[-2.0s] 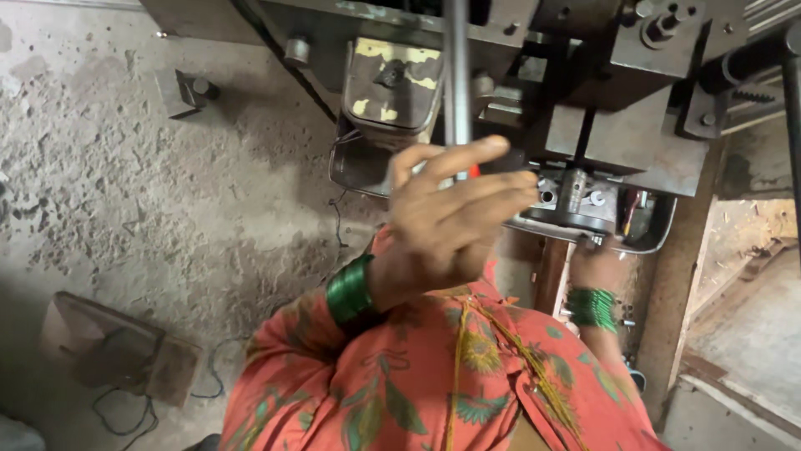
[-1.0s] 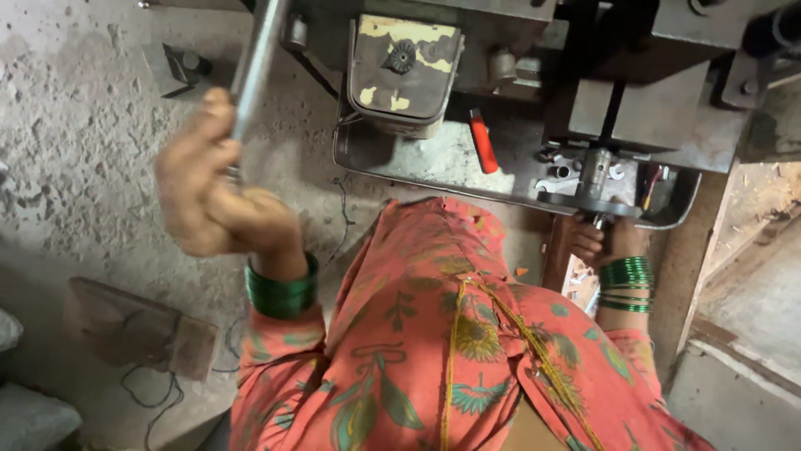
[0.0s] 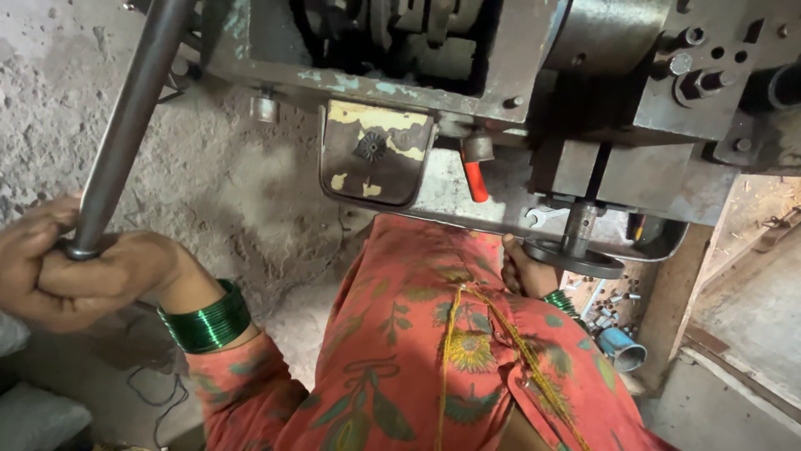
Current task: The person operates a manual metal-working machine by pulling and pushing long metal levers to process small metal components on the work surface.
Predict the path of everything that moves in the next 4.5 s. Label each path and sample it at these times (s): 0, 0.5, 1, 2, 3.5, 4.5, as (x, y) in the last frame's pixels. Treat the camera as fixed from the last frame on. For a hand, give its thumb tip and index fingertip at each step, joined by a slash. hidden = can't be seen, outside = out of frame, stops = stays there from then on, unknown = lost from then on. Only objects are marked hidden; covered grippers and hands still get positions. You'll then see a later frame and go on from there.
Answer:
long steel machine lever: (130, 119) (132, 111) (139, 99) (368, 238) (95, 135) (49, 119)
metal handwheel with crank handle: (573, 259) (570, 254) (574, 257) (572, 235) (575, 251) (568, 243)
left hand: (34, 255)/(38, 227) (38, 244)/(41, 220) (48, 234)/(47, 209) (439, 383)/(456, 381) (16, 237)/(21, 199) (16, 210)/(48, 173)
right hand: (512, 239)/(515, 262) (595, 240)/(558, 283) (625, 231)/(588, 277) (573, 248)/(603, 232) (505, 221)/(495, 243) (531, 241)/(516, 258)

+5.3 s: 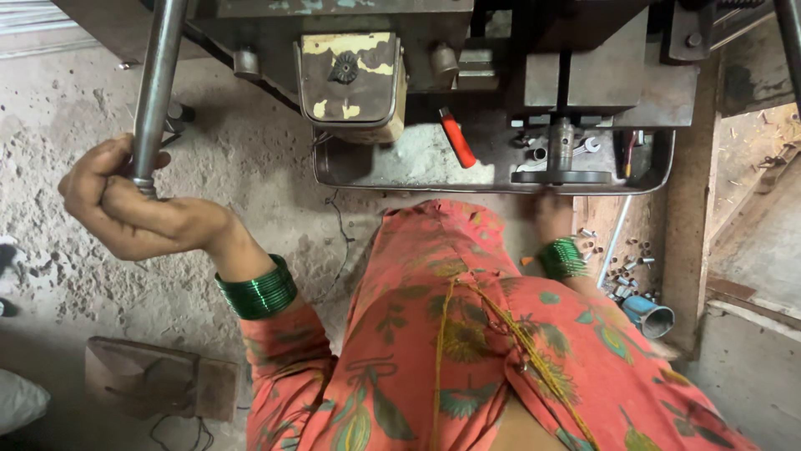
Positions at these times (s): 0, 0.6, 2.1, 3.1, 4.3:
long steel machine lever: (158, 90) (141, 70) (100, 47) (117, 30) (110, 35)
left hand: (113, 188)/(110, 153) (81, 190)/(86, 159) (33, 174)/(67, 142) (44, 156)/(42, 122) (25, 163)/(17, 123)
right hand: (561, 188)/(558, 201) (588, 188)/(610, 189) (522, 190)/(507, 198) (531, 163)/(532, 186) (561, 172)/(539, 200)

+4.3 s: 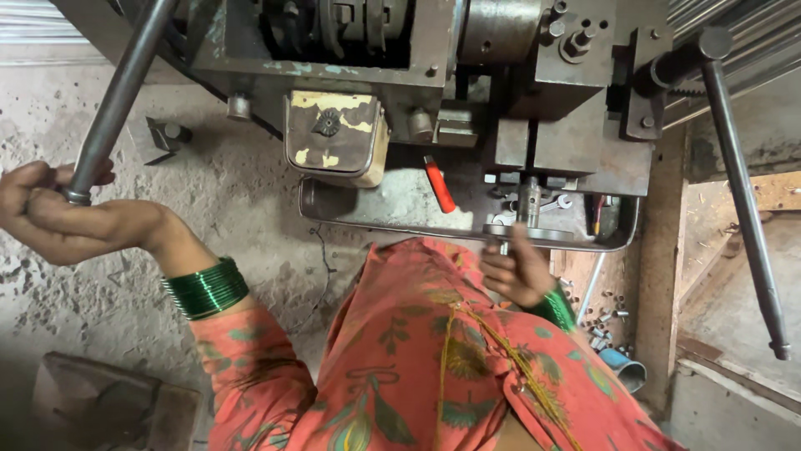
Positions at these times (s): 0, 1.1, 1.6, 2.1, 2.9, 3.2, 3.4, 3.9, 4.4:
long steel machine lever: (120, 95) (359, 107) (214, 110) (139, 91) (170, 102) (149, 94) (139, 84) (140, 76) (130, 70)
left hand: (25, 205)/(24, 168) (411, 255)/(436, 241) (162, 231)/(183, 208) (48, 197)/(49, 167) (106, 209)/(113, 186) (68, 204)/(81, 186) (56, 189)/(71, 168) (47, 186)/(63, 162) (33, 183)/(47, 163)
right hand: (523, 232)/(502, 256) (545, 256)/(544, 253) (520, 239)/(532, 240) (524, 237)/(523, 247) (549, 245)/(579, 216) (551, 237)/(564, 221) (487, 232)/(480, 240) (559, 214)/(547, 249) (487, 212)/(473, 237)

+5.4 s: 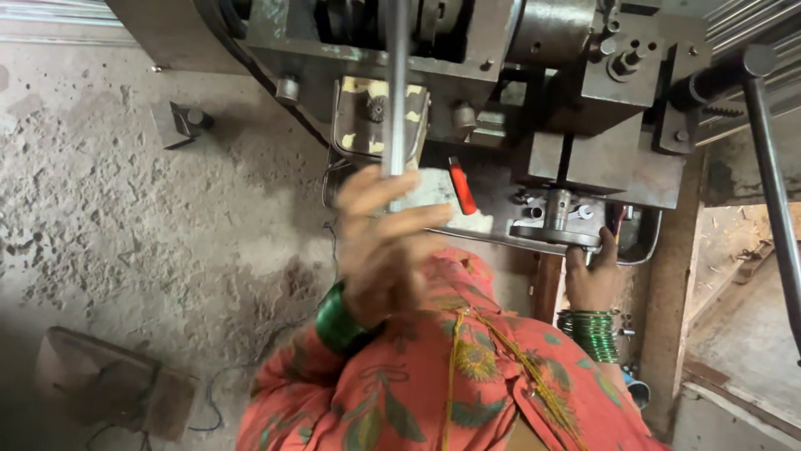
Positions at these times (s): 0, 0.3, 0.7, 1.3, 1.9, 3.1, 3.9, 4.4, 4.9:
long steel machine lever: (396, 98) (301, 92) (248, 88) (242, 83) (173, 60) (191, 51) (283, 72) (429, 102) (282, 62)
left hand: (423, 241)/(436, 241) (252, 222)/(273, 205) (186, 184)/(208, 170) (182, 182)/(197, 169) (76, 160)/(90, 141) (95, 157)/(106, 137) (234, 206)/(258, 198) (478, 256)/(499, 253) (207, 192)/(241, 180)
right hand: (576, 250)/(602, 234) (579, 249)/(598, 227) (529, 237)/(531, 240) (595, 220)/(560, 254) (478, 238)/(469, 248) (550, 227)/(536, 254) (543, 241)/(543, 255) (498, 249)/(520, 247) (562, 266)/(597, 242)

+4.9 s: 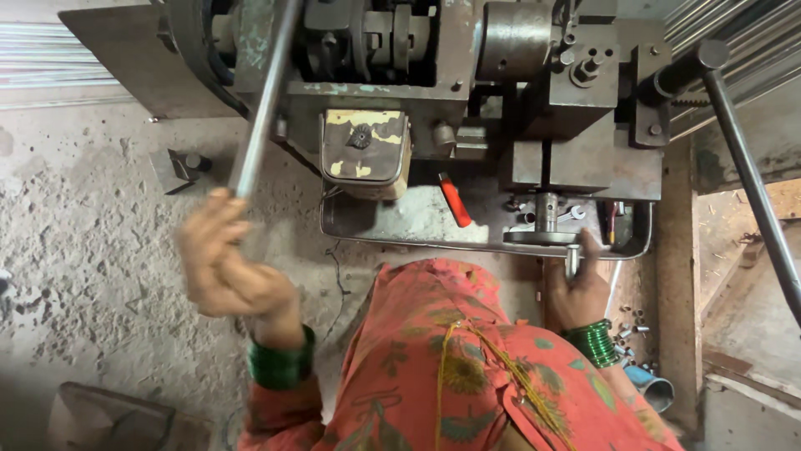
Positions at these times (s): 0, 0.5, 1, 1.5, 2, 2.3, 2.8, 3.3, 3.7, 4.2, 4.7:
long steel machine lever: (265, 106) (221, 95) (201, 75) (201, 72) (193, 83) (383, 88) (364, 119) (262, 98) (202, 76) (193, 70) (192, 75)
left hand: (210, 232)/(239, 217) (149, 220)/(156, 197) (108, 204)/(117, 184) (102, 205)/(108, 186) (103, 200)/(115, 172) (406, 234)/(423, 219) (406, 259)/(432, 244) (200, 222)/(212, 194) (111, 204)/(119, 187) (111, 192)/(118, 179) (108, 195)/(121, 184)
right hand: (556, 260)/(586, 233) (534, 257)/(543, 226) (568, 227)/(542, 254) (535, 222)/(527, 239) (583, 217)/(557, 249) (529, 228)/(517, 246) (569, 250)/(590, 235) (588, 226)/(566, 253) (522, 225)/(494, 234) (511, 243)/(492, 246) (588, 230)/(568, 248)

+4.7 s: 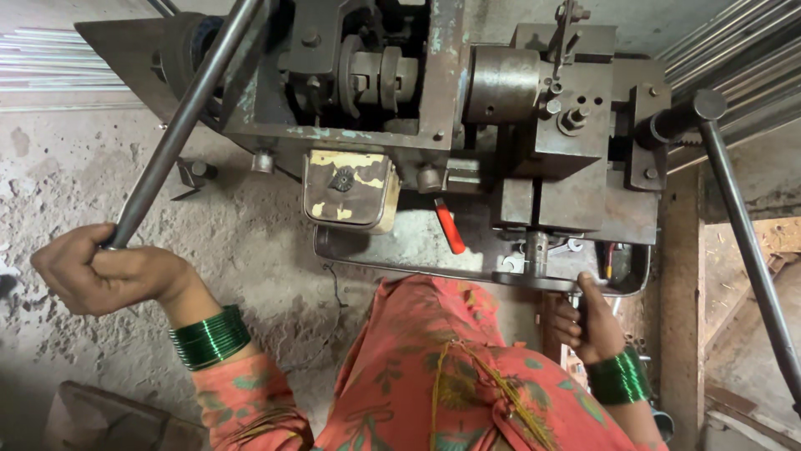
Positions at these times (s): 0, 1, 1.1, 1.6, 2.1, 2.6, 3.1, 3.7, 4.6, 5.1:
long steel machine lever: (180, 125) (213, 155) (248, 168) (413, 184) (257, 160) (187, 124) (206, 116) (194, 116) (323, 183) (250, 169)
metal handwheel with crank handle: (536, 282) (541, 276) (541, 275) (553, 273) (544, 274) (538, 281) (545, 284) (537, 285) (535, 273) (538, 277)
left hand: (90, 246)/(104, 234) (143, 275)/(170, 259) (208, 301)/(236, 283) (495, 353)/(518, 360) (229, 321)/(251, 301) (76, 260)/(86, 237) (90, 259)/(105, 241) (84, 260)/(99, 240) (349, 334)/(372, 310) (205, 316)/(230, 292)
right hand: (582, 281)/(560, 298) (513, 289)/(509, 300) (491, 288)/(497, 295) (508, 297)/(526, 289) (510, 288)/(522, 298) (507, 295)/(512, 306) (550, 288)/(534, 301) (484, 286)/(475, 301) (478, 284)/(468, 287) (549, 292)/(547, 302)

